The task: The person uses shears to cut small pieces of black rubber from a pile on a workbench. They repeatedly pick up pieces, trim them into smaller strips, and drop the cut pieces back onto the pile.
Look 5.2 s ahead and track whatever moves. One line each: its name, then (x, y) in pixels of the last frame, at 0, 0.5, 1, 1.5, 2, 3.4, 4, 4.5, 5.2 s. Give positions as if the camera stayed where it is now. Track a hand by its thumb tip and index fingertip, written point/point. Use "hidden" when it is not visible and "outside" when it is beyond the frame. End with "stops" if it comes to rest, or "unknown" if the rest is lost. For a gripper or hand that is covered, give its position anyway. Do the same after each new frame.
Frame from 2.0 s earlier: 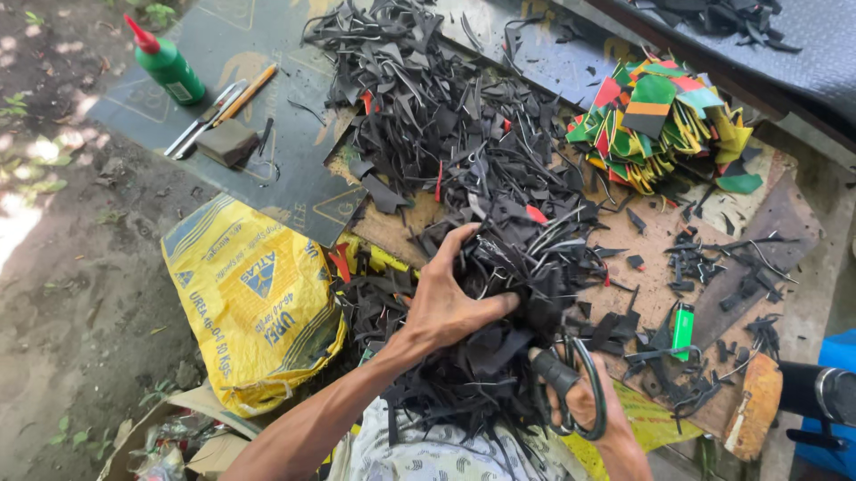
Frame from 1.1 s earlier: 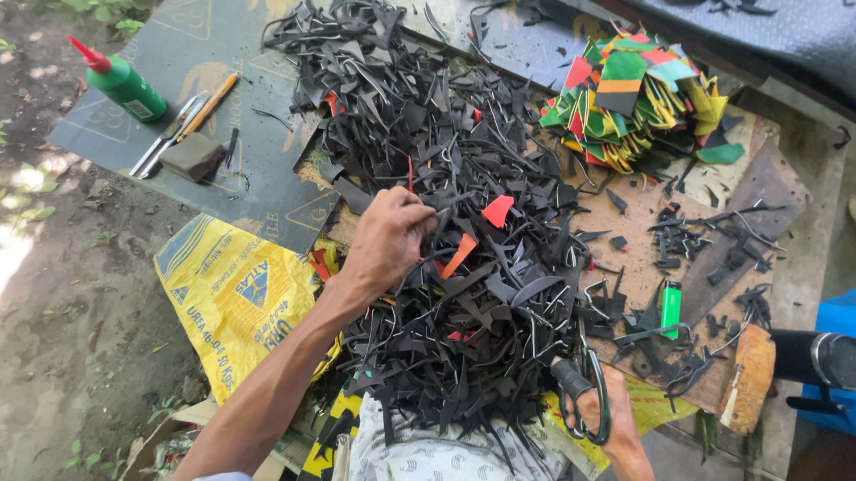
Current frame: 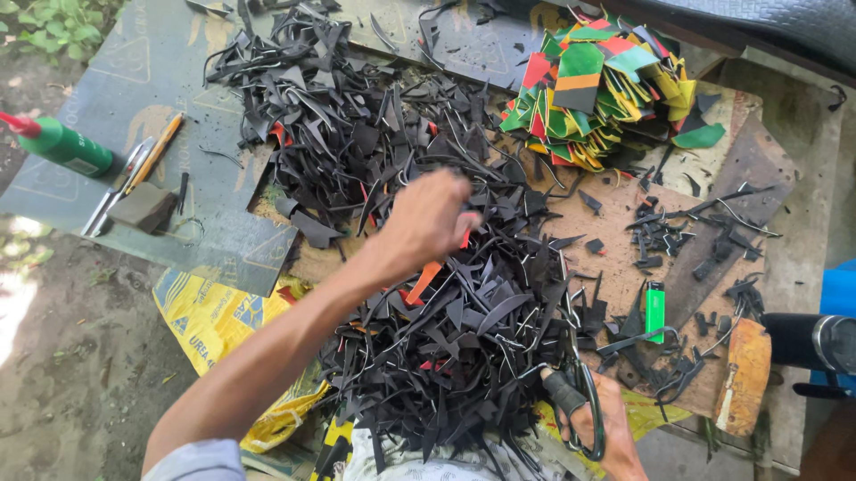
large metal shears: (572, 367) (601, 337) (503, 374) (500, 373) (502, 372) (508, 372) (519, 367) (559, 377) (575, 373)
small red rubber piece: (464, 238) (479, 233) (483, 259) (485, 277) (489, 282) (500, 289) (504, 300) hidden hidden
left hand: (480, 218)/(462, 198) (467, 238)/(464, 208) (480, 273)/(483, 238) (487, 293)/(490, 256) (490, 296)/(492, 261) (497, 301)/(504, 267) (500, 305)/(494, 256) (400, 87)/(391, 64) (529, 264)/(549, 229)
right hand: (550, 376)/(561, 400) (563, 369)/(561, 367) (463, 411)/(477, 388) (455, 399)/(475, 377) (459, 393)/(478, 379) (492, 394)/(487, 391) (490, 384)/(484, 395) (530, 388)/(534, 415) (544, 383)/(545, 407)

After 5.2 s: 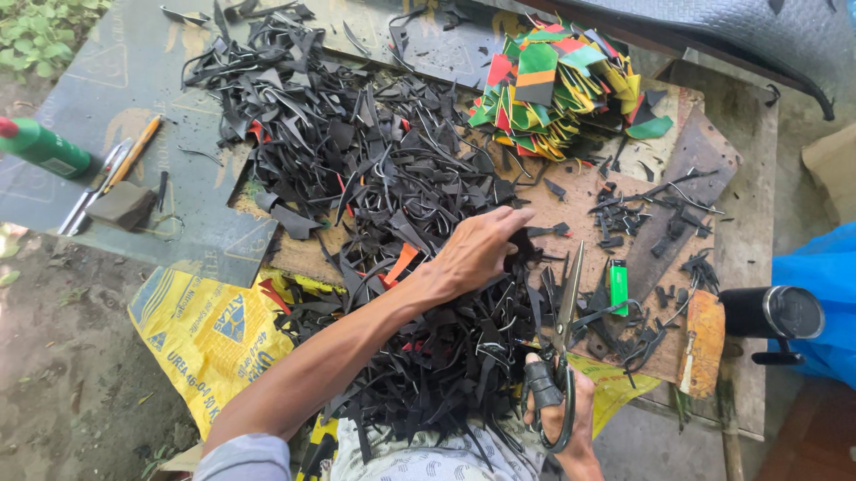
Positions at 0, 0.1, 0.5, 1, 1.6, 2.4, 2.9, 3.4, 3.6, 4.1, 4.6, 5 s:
large metal shears: (559, 350) (558, 349) (557, 301) (550, 281) (496, 362) (494, 353) (496, 350) (499, 356) (505, 347) (513, 347) (535, 305) (520, 300)
black rubber piece: (522, 240) (516, 245) (486, 256) (483, 286) (471, 205) (479, 234) (482, 236) (467, 225) (473, 250) (454, 248) (474, 269) (481, 260)
left hand: (511, 250)/(528, 215) (499, 243)/(510, 214) (449, 294)/(461, 279) (433, 276)/(425, 258) (459, 239)/(459, 210) (475, 264)/(476, 237) (478, 267)/(480, 242) (453, 238)/(453, 220) (458, 253)/(461, 235) (453, 261)/(449, 219) (465, 264)/(456, 219) (474, 265)/(477, 244)
right hand: (532, 362)/(533, 385) (529, 360)/(531, 385) (529, 319)/(512, 326) (506, 304)/(501, 305) (461, 386)/(468, 379) (465, 364)/(474, 373) (475, 370)/(479, 385) (472, 384)/(478, 384) (479, 367)/(479, 369) (491, 366)/(493, 392) (506, 320)/(494, 332) (480, 325)/(482, 332)

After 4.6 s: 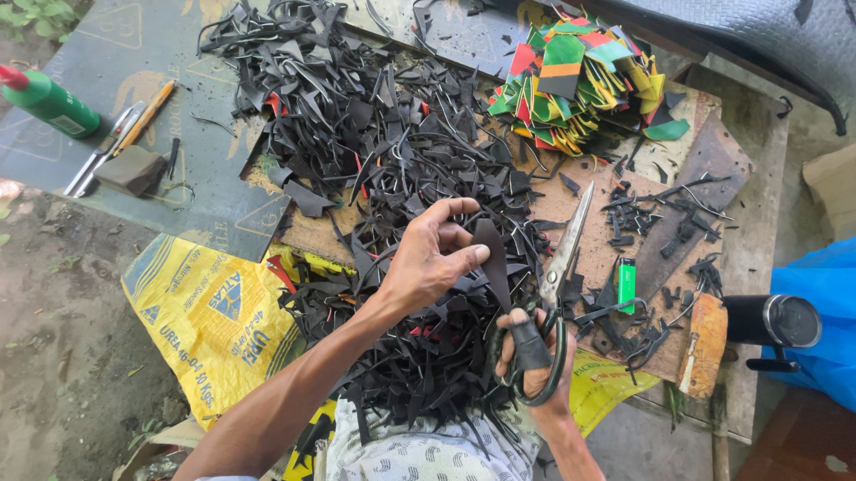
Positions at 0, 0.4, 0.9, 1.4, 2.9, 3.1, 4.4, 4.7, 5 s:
large metal shears: (548, 301) (534, 294) (516, 348) (512, 342) stops
black rubber piece: (492, 261) (500, 252) (511, 247) (512, 261) (505, 205) (500, 209) (505, 220) stops
left hand: (484, 255)/(476, 210) (494, 256)/(496, 236) (495, 244)/(489, 227) (507, 261)/(495, 254) (504, 228)/(504, 185) (501, 231)/(500, 190) (505, 244)/(502, 201) (505, 246)/(502, 206) (506, 248)/(504, 208)
right hand: (520, 314)/(505, 325) (493, 317)/(494, 325) (482, 370)/(493, 353) (485, 356)/(493, 362) (472, 361)/(482, 348) (472, 359)/(484, 345) (489, 349)/(490, 354) (492, 356)/(490, 363) (494, 362)/(490, 368)

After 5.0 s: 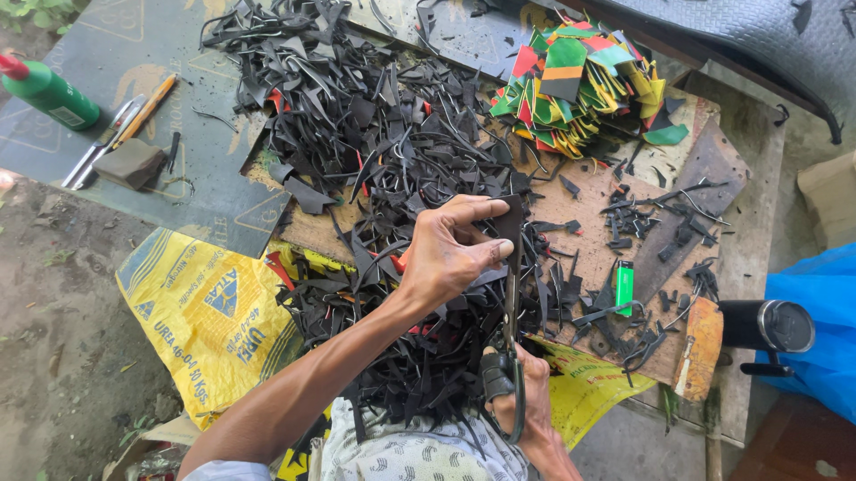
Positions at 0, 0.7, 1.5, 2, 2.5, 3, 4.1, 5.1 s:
large metal shears: (510, 337) (512, 338) (517, 347) (551, 340) (571, 339) (554, 332) (559, 285) (502, 335)
black rubber piece: (508, 226) (514, 244) (521, 270) (520, 251) hidden hidden hidden hidden
tapered orange rubber strip: (419, 243) (419, 243) (419, 243) (419, 243) (419, 243) (428, 240) (500, 261) (488, 185)
left hand: (508, 249)/(506, 209) (510, 264)/(514, 226) (518, 287)/(523, 252) (517, 264)/(526, 241) (504, 47)/(500, 45) (420, 251)/(421, 230) (493, 229)/(485, 185) (486, 215)/(489, 176)
right hand: (493, 362)/(489, 368) (491, 356)/(489, 358) (498, 364)/(491, 360) (532, 355)/(521, 370) (545, 354)/(543, 375) (528, 346)/(530, 367) (524, 304)/(514, 313) (469, 362)/(477, 348)

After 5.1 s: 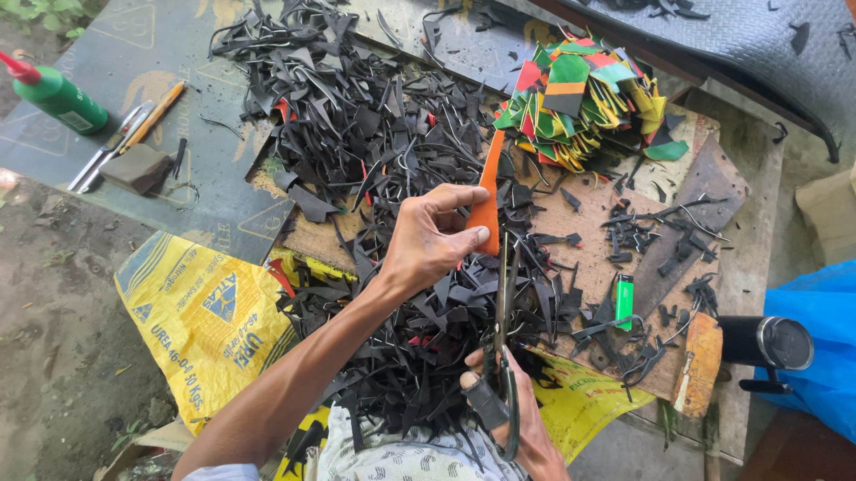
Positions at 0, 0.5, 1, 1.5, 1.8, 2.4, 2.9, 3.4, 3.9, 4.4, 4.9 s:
tapered orange rubber strip: (487, 203) (500, 223) (504, 226) (509, 230) (509, 232) (506, 237) (505, 243) (515, 269) stops
left hand: (485, 232)/(488, 193) (494, 254)/(502, 207) (498, 259)/(504, 201) (504, 263)/(509, 204) (505, 266)/(510, 207) (503, 267)/(509, 216) (501, 267)/(510, 219) (513, 292)/(523, 241) (509, 284)/(517, 247) (509, 271)/(519, 243) (511, 271)/(519, 242)
right hand: (466, 377)/(474, 363) (463, 370)/(475, 354) (464, 373)/(479, 356) (474, 370)/(485, 369) (486, 370)/(488, 375) (494, 381)/(487, 385) (483, 372)/(484, 379) (492, 368)/(492, 369) (493, 373)/(486, 375) (475, 366)/(486, 372) (486, 365)/(488, 377)

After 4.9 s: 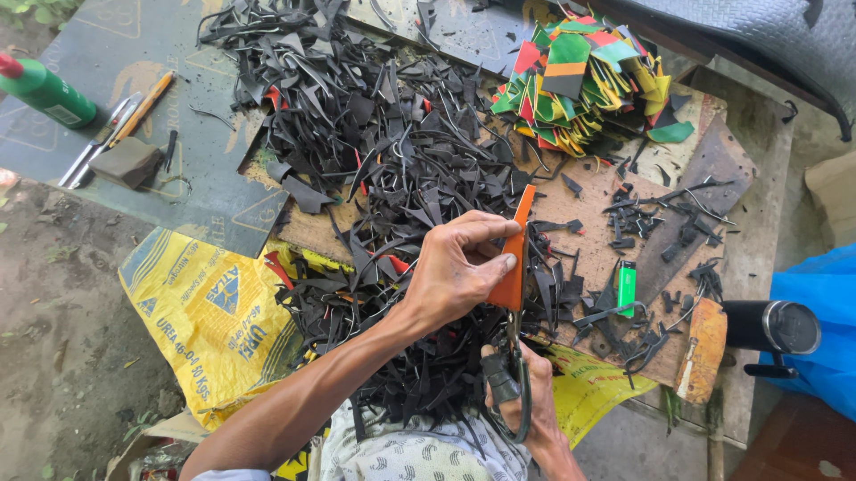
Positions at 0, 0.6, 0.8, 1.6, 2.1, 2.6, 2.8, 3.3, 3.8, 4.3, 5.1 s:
left hand: (509, 261)/(518, 231) (511, 251)/(514, 221) (509, 253)/(518, 220) (510, 252)/(512, 213) (509, 245)/(502, 222) (506, 243)/(498, 230) (504, 248)/(511, 235) (503, 250)/(509, 229) (506, 253)/(511, 234) (512, 253)/(515, 234) (508, 242)/(502, 218)
right hand: (487, 356)/(489, 368) (478, 359)/(490, 364) (479, 358)/(490, 366) (486, 359)/(489, 368) (471, 365)/(488, 364) (471, 358)/(486, 364) (471, 360)/(485, 363) (474, 361)/(490, 369) (488, 359)/(495, 374) stops

